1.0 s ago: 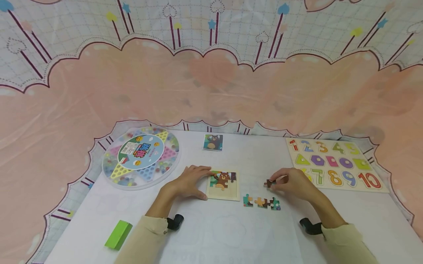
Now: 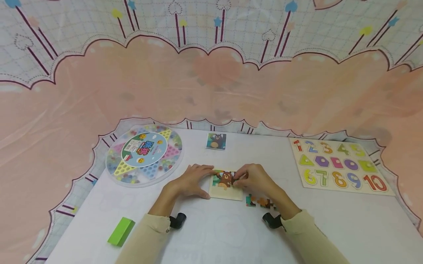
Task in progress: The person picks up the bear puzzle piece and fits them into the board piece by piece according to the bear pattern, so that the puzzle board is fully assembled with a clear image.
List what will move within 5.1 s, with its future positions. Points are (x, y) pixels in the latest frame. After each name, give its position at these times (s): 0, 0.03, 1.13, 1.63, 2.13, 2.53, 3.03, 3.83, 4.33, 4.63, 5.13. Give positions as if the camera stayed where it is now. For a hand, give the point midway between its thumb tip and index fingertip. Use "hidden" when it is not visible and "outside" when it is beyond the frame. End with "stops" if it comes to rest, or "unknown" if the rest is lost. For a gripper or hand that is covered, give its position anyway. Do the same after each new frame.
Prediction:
teal and tan corner puzzle piece: (251, 201) (251, 201) (251, 201) (251, 201) (251, 201) (251, 201) (252, 200) (249, 192) (236, 187) (225, 189) (218, 189)
right hand: (229, 182) (229, 182) (229, 185) (229, 184) (240, 189) (245, 200) (244, 203) (243, 195) (231, 189) (220, 189) (213, 190)

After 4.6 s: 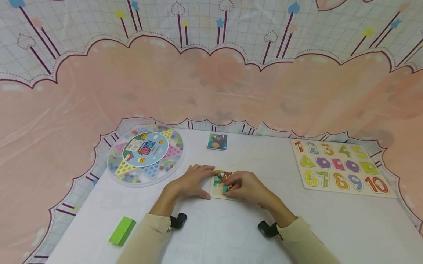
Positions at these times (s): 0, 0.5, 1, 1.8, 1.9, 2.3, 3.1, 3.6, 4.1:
teal and tan corner puzzle piece: (226, 189) (219, 189) stops
right hand: (221, 190) (214, 190) (211, 192) (212, 191) (213, 192) (220, 185) (254, 193) (260, 202) (260, 206)

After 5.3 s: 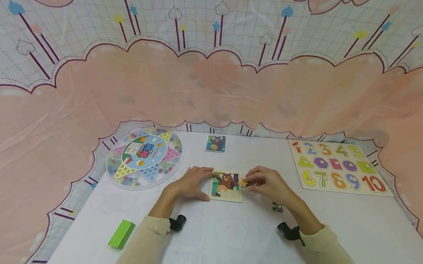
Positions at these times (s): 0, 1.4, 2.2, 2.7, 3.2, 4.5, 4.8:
orange and brown puzzle piece: (247, 183) (226, 191) stops
right hand: (241, 186) (221, 195) (221, 194) (229, 192) (263, 189) (269, 206) (269, 206)

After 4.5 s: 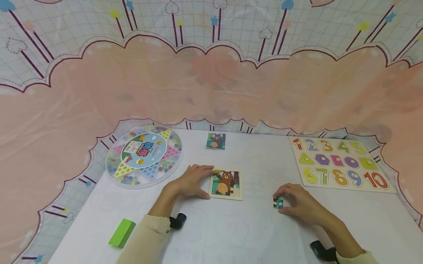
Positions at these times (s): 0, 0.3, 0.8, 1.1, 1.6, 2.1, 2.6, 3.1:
teal and dark green corner puzzle piece: (278, 203) (278, 202) (276, 197) (269, 194) (252, 189) (236, 191) stops
right hand: (270, 204) (270, 204) (270, 199) (265, 197) (248, 191) (231, 192) stops

